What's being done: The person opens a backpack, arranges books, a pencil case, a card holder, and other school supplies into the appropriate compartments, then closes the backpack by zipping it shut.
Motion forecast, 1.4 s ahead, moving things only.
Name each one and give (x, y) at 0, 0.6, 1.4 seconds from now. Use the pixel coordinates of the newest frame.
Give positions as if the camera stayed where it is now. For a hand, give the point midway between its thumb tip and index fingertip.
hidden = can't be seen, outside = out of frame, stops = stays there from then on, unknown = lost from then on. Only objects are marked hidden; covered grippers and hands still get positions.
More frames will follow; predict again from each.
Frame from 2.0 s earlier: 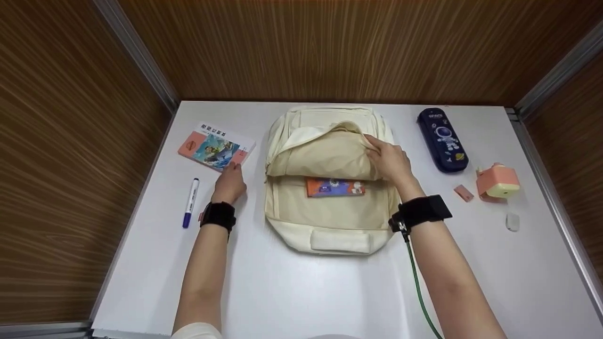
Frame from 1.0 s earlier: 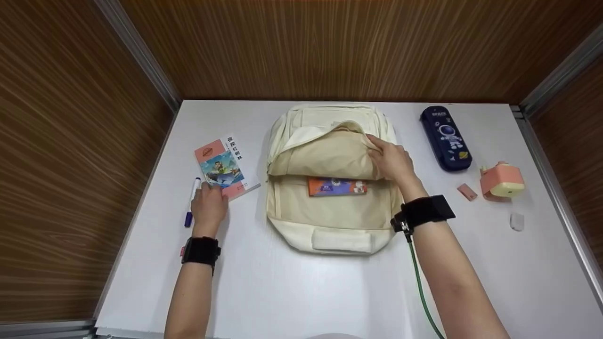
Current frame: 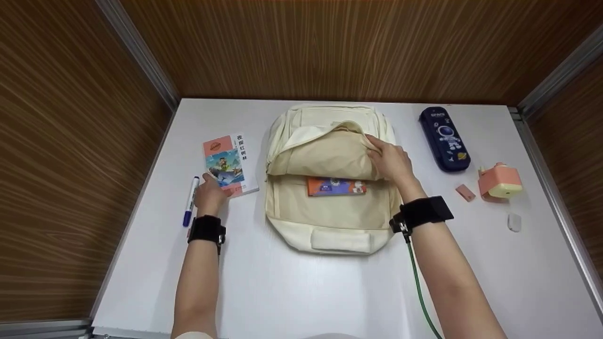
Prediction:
pink and white illustrated book: (230, 166) (233, 166) (219, 131)
left hand: (223, 180) (229, 188) (211, 148)

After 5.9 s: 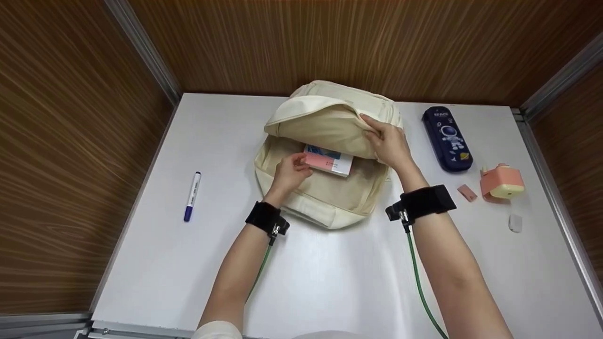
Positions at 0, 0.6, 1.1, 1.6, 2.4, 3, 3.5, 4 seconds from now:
left hand: (314, 160) (292, 143) (287, 123) (298, 141) (310, 169) (325, 187) (296, 164) (273, 150)
right hand: (368, 121) (366, 125) (365, 137) (376, 151) (398, 177) (372, 176) (351, 170) (352, 170)

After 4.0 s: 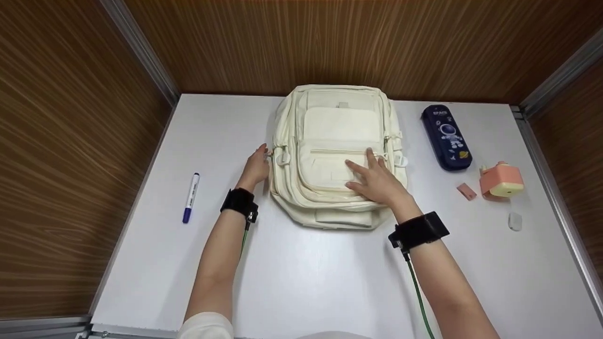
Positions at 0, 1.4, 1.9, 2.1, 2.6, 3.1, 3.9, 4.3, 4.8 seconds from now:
left hand: (271, 150) (275, 158) (276, 165) (276, 171) (276, 183) (276, 179) (276, 191) (280, 204) (287, 210)

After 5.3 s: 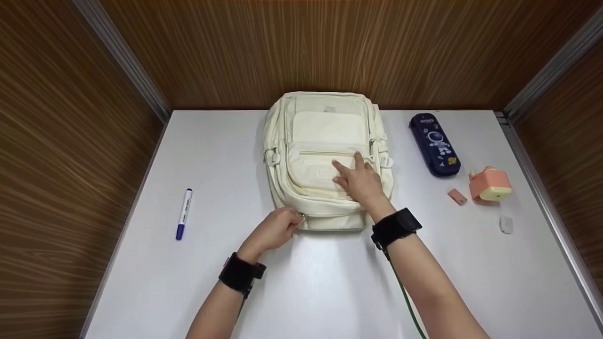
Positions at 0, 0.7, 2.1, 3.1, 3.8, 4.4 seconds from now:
left hand: (298, 225) (318, 224) (316, 200) (311, 200) (329, 204) (341, 210)
right hand: (339, 167) (339, 191) (327, 223) (363, 220) (377, 218) (387, 218)

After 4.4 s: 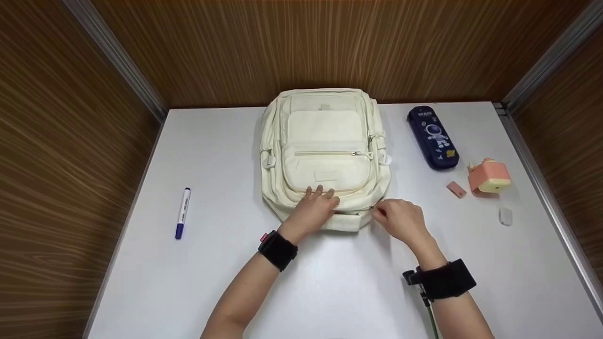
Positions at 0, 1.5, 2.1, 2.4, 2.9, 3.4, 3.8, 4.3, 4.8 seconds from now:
left hand: (340, 206) (334, 211) (325, 217) (324, 217) (330, 215) (332, 205) (333, 209) (332, 207) (333, 201)
right hand: (386, 213) (399, 183) (397, 167) (396, 162) (396, 154) (383, 142) (381, 149) stops

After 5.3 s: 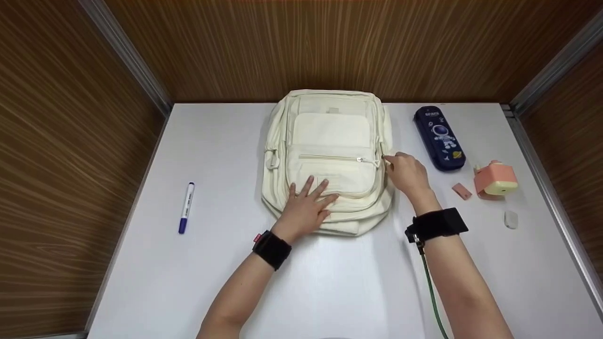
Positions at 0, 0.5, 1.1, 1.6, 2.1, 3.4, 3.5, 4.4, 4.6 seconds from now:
right hand: (391, 159) (396, 175) (390, 183) (392, 182) (394, 179) (392, 190) (393, 191) (360, 202) (353, 204)

